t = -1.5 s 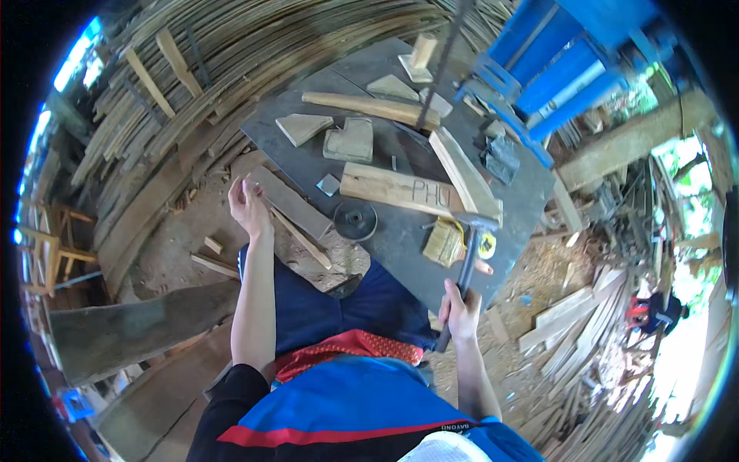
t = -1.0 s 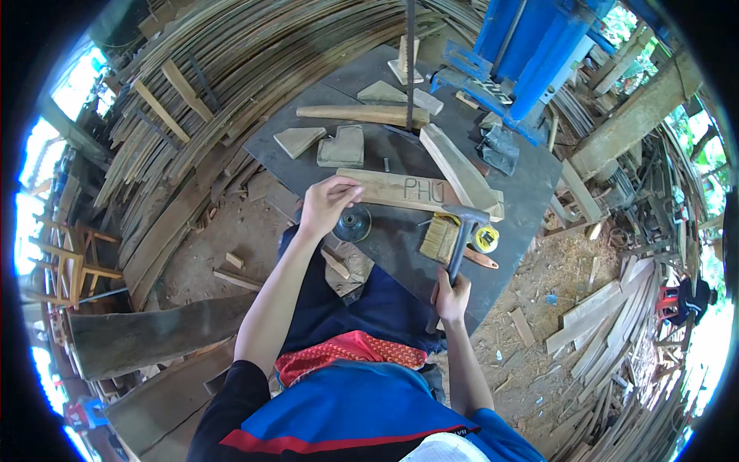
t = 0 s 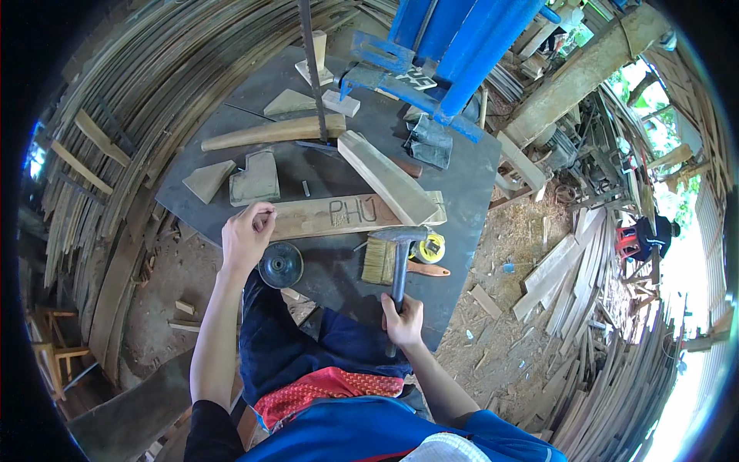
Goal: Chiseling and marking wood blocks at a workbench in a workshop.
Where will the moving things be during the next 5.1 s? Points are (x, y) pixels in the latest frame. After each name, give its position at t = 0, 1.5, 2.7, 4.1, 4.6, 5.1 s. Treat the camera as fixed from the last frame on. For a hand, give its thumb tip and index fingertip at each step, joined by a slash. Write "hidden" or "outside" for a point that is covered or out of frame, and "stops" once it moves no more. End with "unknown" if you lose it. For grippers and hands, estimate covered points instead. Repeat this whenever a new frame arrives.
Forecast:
hammer with dark metal handle: (400, 271) (397, 266) (405, 268) (346, 216) (347, 216) (361, 212)
tiny shiny metal blade piece: (274, 215) (288, 207) (298, 212) (309, 210) stops
left hand: (272, 216)/(270, 209) (289, 208)/(285, 200) (297, 214)/(294, 209) (307, 215)/(305, 208) stops
right hand: (383, 295)/(386, 312) (381, 292)/(382, 305) (389, 288)/(389, 308) (347, 241)/(365, 244) (356, 241)/(373, 250) (365, 237)/(376, 244)

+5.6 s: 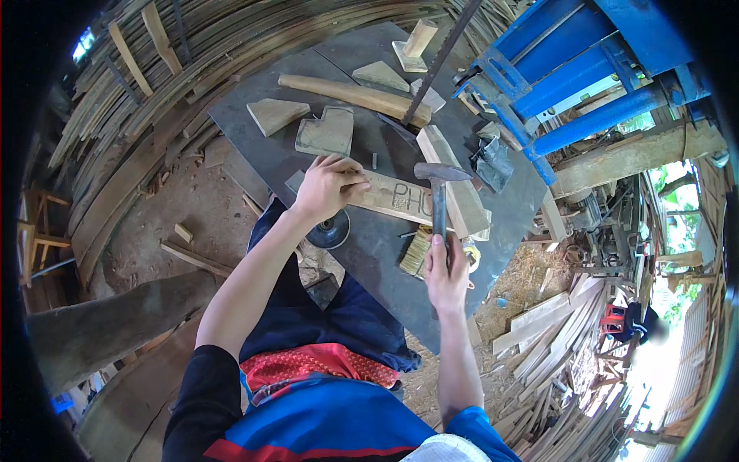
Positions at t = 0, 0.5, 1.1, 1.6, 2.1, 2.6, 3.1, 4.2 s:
hammer with dark metal handle: (439, 211) (406, 203) (400, 205) (410, 201) (413, 206) (415, 199) (412, 204) (400, 207)
right hand: (435, 237)/(429, 246) (407, 227)/(417, 241) (403, 224)/(418, 237) (410, 226)/(422, 240) (415, 228)/(427, 244) (410, 225)/(421, 241) (412, 228)/(424, 241) (403, 228)/(417, 239)

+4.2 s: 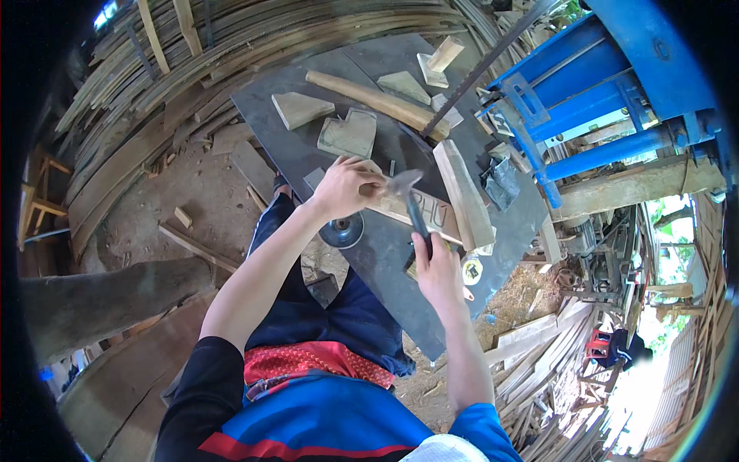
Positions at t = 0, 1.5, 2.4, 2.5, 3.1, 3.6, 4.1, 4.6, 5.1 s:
hammer with dark metal handle: (416, 215) (456, 198) (413, 223) (460, 209) (410, 219) (442, 202) (413, 218) (421, 215) (428, 208)
left hand: (376, 194)/(382, 185) (368, 169)/(371, 165) (370, 173)/(371, 172) (371, 171)/(372, 166) (367, 165)/(369, 160) (365, 166)/(368, 160) (368, 163)/(369, 155) stops
right hand: (416, 236)/(427, 248) (434, 225)/(443, 232) (419, 239)/(430, 247) (435, 235)/(442, 247) (411, 235)/(426, 246) (431, 226)/(440, 235) (412, 235)/(425, 246) (419, 233)/(430, 245) (418, 232)/(428, 248)

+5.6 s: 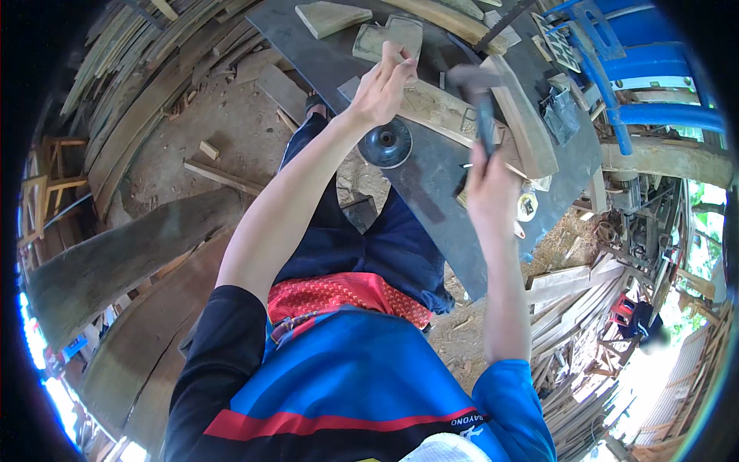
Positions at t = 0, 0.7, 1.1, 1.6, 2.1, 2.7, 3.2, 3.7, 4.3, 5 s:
hammer with dark metal handle: (485, 125) (491, 163) (480, 170) (461, 163) (489, 172) (497, 180) (492, 208) (463, 207) stops
thin nail-like metal punch: (468, 165) (468, 165) (468, 165) (468, 165) (468, 165) (459, 167) (431, 172) stops
left hand: (410, 76)/(415, 64) (374, 68)/(378, 62) (374, 140)/(369, 120) (373, 137)/(364, 115) (417, 154)/(416, 142) (443, 173)/(440, 168) (418, 180)/(417, 174) stops
right hand: (482, 144)/(490, 163) (469, 175)/(466, 186) (459, 183)/(455, 194) (441, 182)/(442, 190) (470, 186)/(461, 192) (475, 184)/(467, 197) (486, 218)/(478, 226) (463, 213)/(457, 221) (459, 212)/(457, 220) (457, 210)/(456, 217)

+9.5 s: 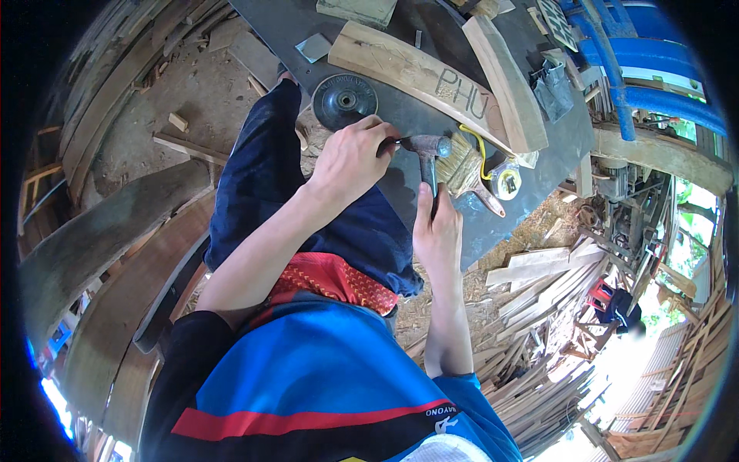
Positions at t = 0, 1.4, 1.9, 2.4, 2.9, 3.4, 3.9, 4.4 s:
hammer with dark metal handle: (428, 178) (444, 191) (414, 193) (414, 195) (410, 220) (431, 187) (402, 171) (389, 160)
thin nail-like metal punch: (396, 141) (394, 206) (377, 207) hidden hidden hidden hidden hidden
left hand: (391, 148)/(394, 138) (379, 218)/(380, 206) (371, 217)/(375, 207) (370, 223)/(376, 215) (382, 249)/(383, 240) (399, 218)/(408, 200) (385, 203)/(384, 190) (370, 201)/(374, 187)
right hand: (422, 185)/(426, 192) (402, 205)/(401, 202) (382, 206)/(386, 210) (385, 214)/(388, 219) (391, 241)/(399, 241) (416, 207)/(429, 214) (392, 202)/(410, 201) (380, 198)/(399, 196)

